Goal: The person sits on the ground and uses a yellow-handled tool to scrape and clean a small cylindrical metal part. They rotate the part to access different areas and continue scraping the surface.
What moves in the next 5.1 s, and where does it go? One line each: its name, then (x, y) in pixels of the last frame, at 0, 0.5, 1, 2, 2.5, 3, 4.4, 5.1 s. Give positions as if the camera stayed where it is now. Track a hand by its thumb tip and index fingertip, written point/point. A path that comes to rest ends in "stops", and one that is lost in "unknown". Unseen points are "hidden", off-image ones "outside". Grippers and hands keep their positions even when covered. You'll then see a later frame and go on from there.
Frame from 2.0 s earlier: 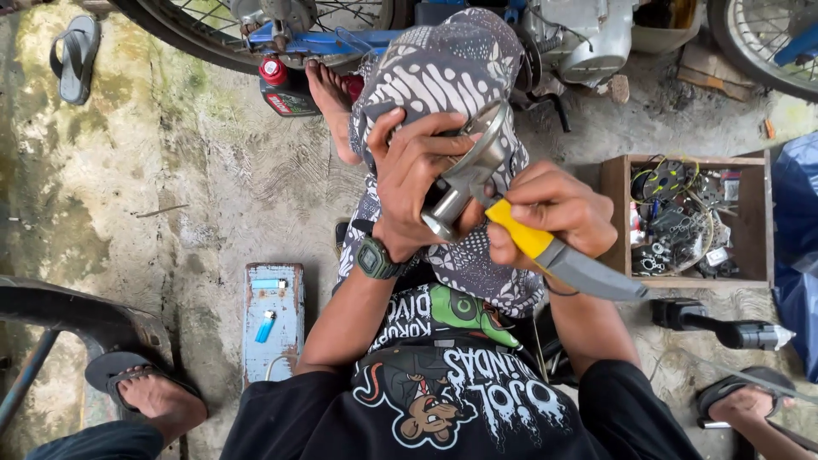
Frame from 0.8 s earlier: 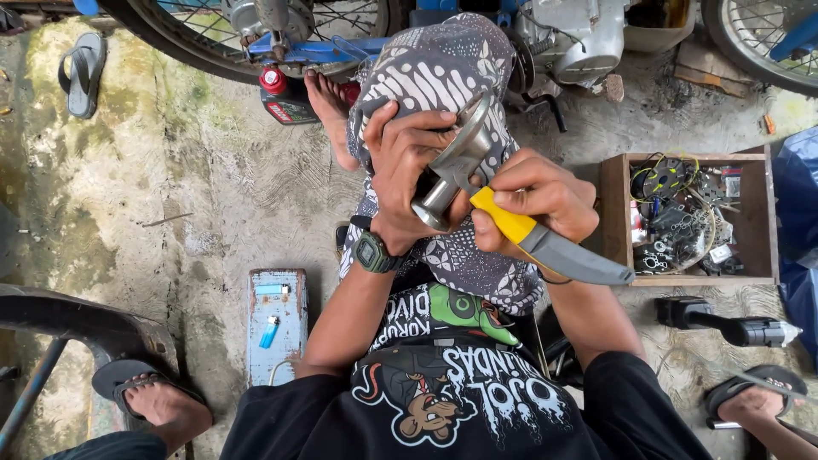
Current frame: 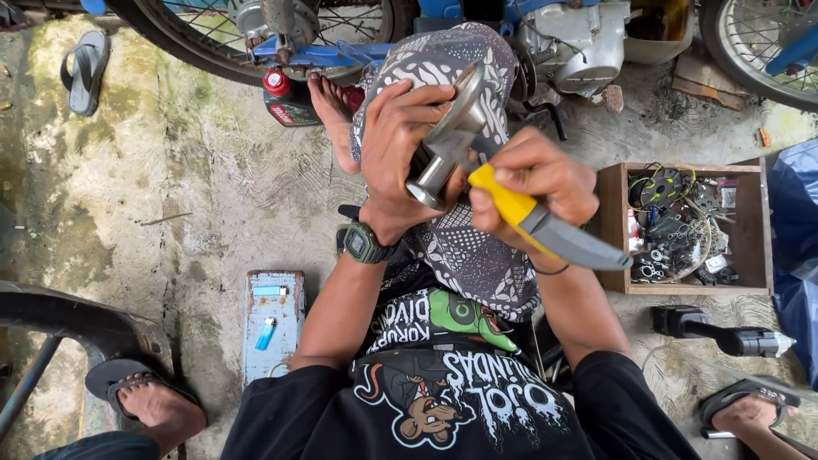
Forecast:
yellow and gray handled knife: (530, 217) (525, 207) (526, 200) (517, 218) (514, 220) (514, 216) (519, 215) (520, 214)
left hand: (475, 164)/(445, 132) (466, 157)/(439, 130) (466, 158)/(436, 130) (468, 149)/(438, 134) (466, 150)/(437, 131) (465, 156)/(431, 127) stops
right hand: (476, 181)/(506, 180) (470, 176)/(498, 173) (471, 171)/(496, 176) (456, 181)/(477, 172) (457, 185)/(477, 173) (467, 175)/(493, 186) (463, 166)/(480, 174) (478, 182)/(486, 186)

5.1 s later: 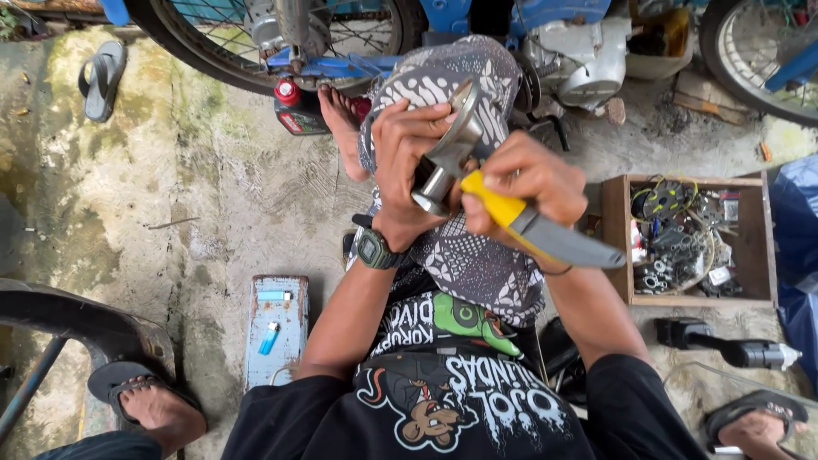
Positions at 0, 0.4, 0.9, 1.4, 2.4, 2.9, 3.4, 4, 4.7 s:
yellow and gray handled knife: (524, 218) (521, 221) (526, 214) (529, 206) (519, 220) (514, 225) (511, 229) (523, 214) (521, 216)
left hand: (475, 166)/(450, 145) (475, 164)/(450, 146) (477, 166)/(451, 145) (475, 167)/(446, 149) (469, 165)/(442, 154) (467, 165)/(438, 155) stops
right hand: (484, 188)/(491, 192) (477, 184)/(493, 188) (465, 182)/(484, 177) (463, 174)/(484, 175) (462, 189)/(481, 184) (460, 193)/(478, 187) (460, 194)/(478, 189) (467, 187)/(482, 181) (460, 190)/(482, 179)

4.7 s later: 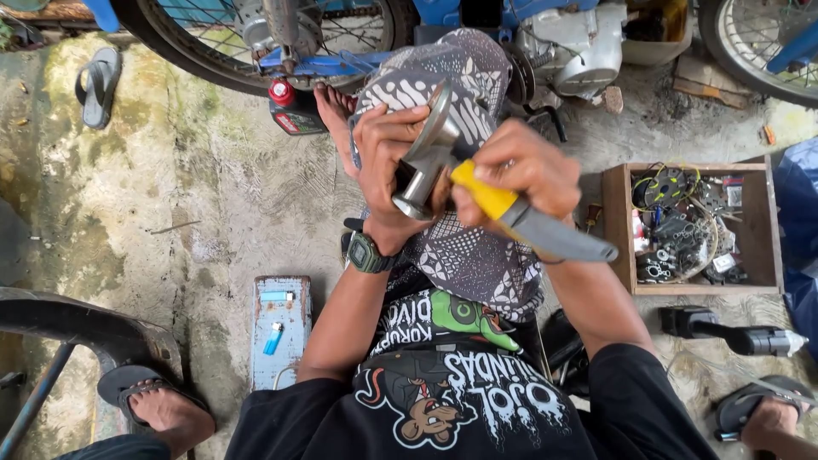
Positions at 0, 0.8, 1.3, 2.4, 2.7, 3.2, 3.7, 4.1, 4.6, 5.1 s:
yellow and gray handled knife: (513, 211) (508, 217) (502, 221) (518, 206) (506, 220) (498, 227) (499, 226) (516, 210) stops
right hand: (451, 187)/(472, 174) (448, 195)/(471, 184) (442, 197)/(461, 184) (459, 181)/(477, 182) (448, 191)/(469, 183) (449, 195)/(469, 192) (443, 196)/(463, 189) (460, 190)/(478, 189) (457, 187)/(475, 193) (460, 177)/(477, 174)

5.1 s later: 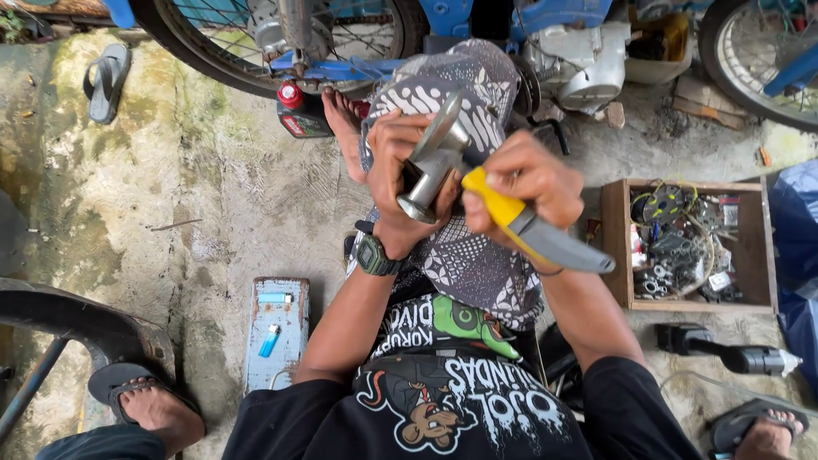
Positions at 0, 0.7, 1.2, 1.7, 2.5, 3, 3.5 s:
yellow and gray handled knife: (520, 220) (520, 222) (513, 226) (522, 216) (514, 226) (518, 220) (544, 208)
left hand: (462, 166)/(433, 160) (464, 167)/(436, 161) (468, 173)/(440, 160) (471, 178)/(442, 161) (474, 190)/(441, 162) (473, 185)/(443, 160) (474, 173)/(439, 163)
right hand: (469, 186)/(486, 184) (464, 185)/(487, 184) (466, 185)/(481, 183) (463, 190)/(479, 189) (462, 191)/(478, 188) (456, 192)/(476, 186) (492, 176)/(512, 167)

